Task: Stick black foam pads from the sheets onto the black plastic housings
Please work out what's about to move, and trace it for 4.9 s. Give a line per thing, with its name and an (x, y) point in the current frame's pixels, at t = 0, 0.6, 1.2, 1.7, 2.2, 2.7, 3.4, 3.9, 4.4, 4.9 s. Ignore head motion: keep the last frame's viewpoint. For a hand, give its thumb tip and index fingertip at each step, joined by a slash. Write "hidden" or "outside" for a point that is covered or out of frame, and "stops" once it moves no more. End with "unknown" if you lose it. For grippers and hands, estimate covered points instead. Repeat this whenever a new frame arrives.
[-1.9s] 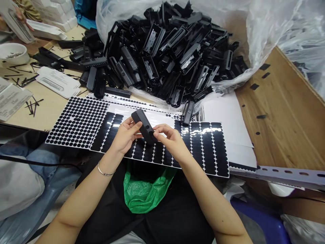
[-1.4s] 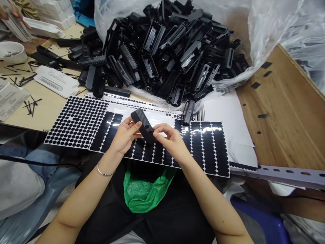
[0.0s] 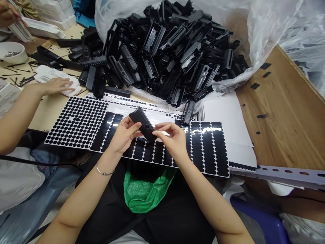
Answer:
black plastic housing: (143, 125) (142, 132) hidden hidden hidden hidden hidden hidden hidden hidden
black plastic housing: (188, 112) (188, 112) (192, 107) (142, 124) (142, 124) (143, 127) (143, 128) (161, 140) (163, 141) (160, 136)
sheet of long black foam pads: (160, 140) (160, 140) (160, 140) (160, 140) (160, 140) (160, 140) (160, 140) (156, 135) (155, 132) (155, 132)
long black foam pad: hidden hidden hidden hidden hidden hidden hidden (171, 136) (173, 136) (167, 131)
left hand: (144, 122)/(138, 121) (139, 129)/(139, 124) (154, 132)/(155, 131) (146, 121)/(143, 119) (148, 123)/(142, 123) (149, 126)/(144, 125) (149, 125)/(144, 125) (162, 134)/(161, 134) (163, 137)/(163, 135) (158, 134)/(158, 130)
right hand: (150, 132)/(158, 131) (158, 147)/(150, 126) (183, 121)/(188, 101) (179, 123)/(173, 120) (165, 145)/(162, 141) (171, 139)/(170, 142) (170, 136)/(172, 136) (167, 136)/(166, 137) (174, 130)/(176, 131) (167, 127)/(170, 129)

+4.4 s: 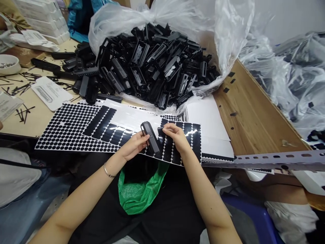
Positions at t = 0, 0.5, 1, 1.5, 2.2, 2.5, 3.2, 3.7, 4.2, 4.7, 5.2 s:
black plastic housing: (151, 137) (146, 131) (143, 130) (135, 124) (145, 132) (145, 133) (144, 131) (143, 131) (143, 131) (143, 132) (140, 129)
long black foam pad: (161, 134) (154, 129) (153, 127) (167, 118) (148, 132) (148, 133) (147, 133) (147, 133) (147, 134) (146, 135) (143, 132)
left hand: (151, 134)/(152, 133) (146, 132)/(147, 128) (141, 128)/(144, 127) (134, 125)/(140, 122) (149, 135)/(149, 130) (150, 135)/(150, 132) (149, 135)/(149, 135) (148, 134)/(149, 134) (149, 135)/(150, 133) (149, 135)/(148, 134) (148, 134)/(147, 134)
right hand: (161, 128)/(164, 130) (154, 125)/(158, 128) (153, 126)/(157, 128) (165, 117)/(165, 120) (149, 126)/(151, 130) (148, 125)/(149, 129) (147, 125)/(149, 129) (146, 124)/(148, 129) (146, 126)/(148, 129) (145, 127)/(149, 132) (143, 129)/(143, 131)

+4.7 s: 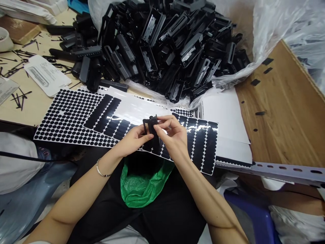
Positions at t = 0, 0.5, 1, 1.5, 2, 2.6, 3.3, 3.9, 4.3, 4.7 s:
black plastic housing: (153, 133) (150, 129) (145, 127) (151, 132) (157, 145) (158, 143) (154, 128) (142, 122) (145, 127) (152, 136)
long black foam pad: (155, 134) (152, 130) (147, 127) (153, 132) hidden hidden hidden hidden hidden hidden
small oval black foam pad: hidden hidden hidden hidden hidden hidden (162, 121) (156, 128) stops
left hand: (158, 134)/(156, 132) (157, 133)/(155, 131) (154, 133)/(154, 134) (154, 136)/(155, 133) (159, 147)/(158, 146) (159, 144)/(164, 141) (154, 129)/(161, 122) (143, 117)/(145, 116) (147, 122)/(148, 123) (156, 131)/(156, 131)
right hand: (154, 125)/(159, 130) (151, 127)/(152, 129) (149, 130)/(145, 131) (157, 125)/(158, 113) (147, 128)/(149, 128) (167, 118)/(156, 118) (162, 121)/(165, 125) (157, 127)/(156, 129) (155, 124)/(159, 116) (177, 110)/(173, 110)

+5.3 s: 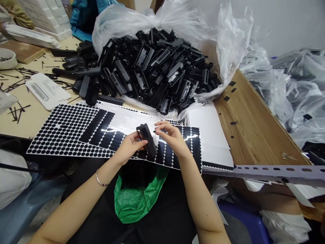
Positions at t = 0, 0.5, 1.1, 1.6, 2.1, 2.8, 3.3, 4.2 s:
black plastic housing: (147, 140) (142, 135) (140, 133) (141, 135) (144, 166) hidden hidden hidden
black plastic housing: (165, 105) (165, 105) (165, 105) (165, 105) (166, 105) (132, 128) (138, 134) (145, 142)
left hand: (150, 140)/(148, 134) (148, 137)/(142, 134) (147, 140)/(141, 136) (146, 143)/(142, 136) (149, 161)/(144, 162) (139, 130)/(138, 128) (142, 131)/(141, 132) (150, 146)/(147, 140)
right hand: (158, 124)/(158, 127) (146, 134)/(147, 139) (144, 137)/(150, 141) (142, 139)/(146, 131) (166, 121)/(160, 109) (148, 135)/(147, 133) (150, 133)/(152, 135) (147, 132)/(148, 136)

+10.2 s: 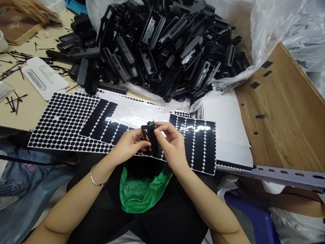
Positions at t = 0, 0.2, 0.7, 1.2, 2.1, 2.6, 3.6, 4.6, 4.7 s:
black plastic housing: (151, 138) (151, 138) (152, 139) (153, 140) (153, 137) (144, 129) stops
left hand: (153, 143)/(151, 140) (153, 143)/(151, 140) (152, 142)/(151, 142) (158, 147)/(153, 146) (155, 141)/(153, 135) (147, 129)/(143, 127) (156, 138)/(148, 131) (155, 138)/(146, 133) (154, 137)/(145, 133)
right hand: (154, 129)/(155, 134) (153, 129)/(156, 135) (153, 130)/(157, 136) (151, 133)/(167, 139) (153, 126)/(151, 129) (180, 114)/(176, 114) (154, 130)/(154, 133) (151, 131)/(154, 136) (151, 130)/(157, 134)

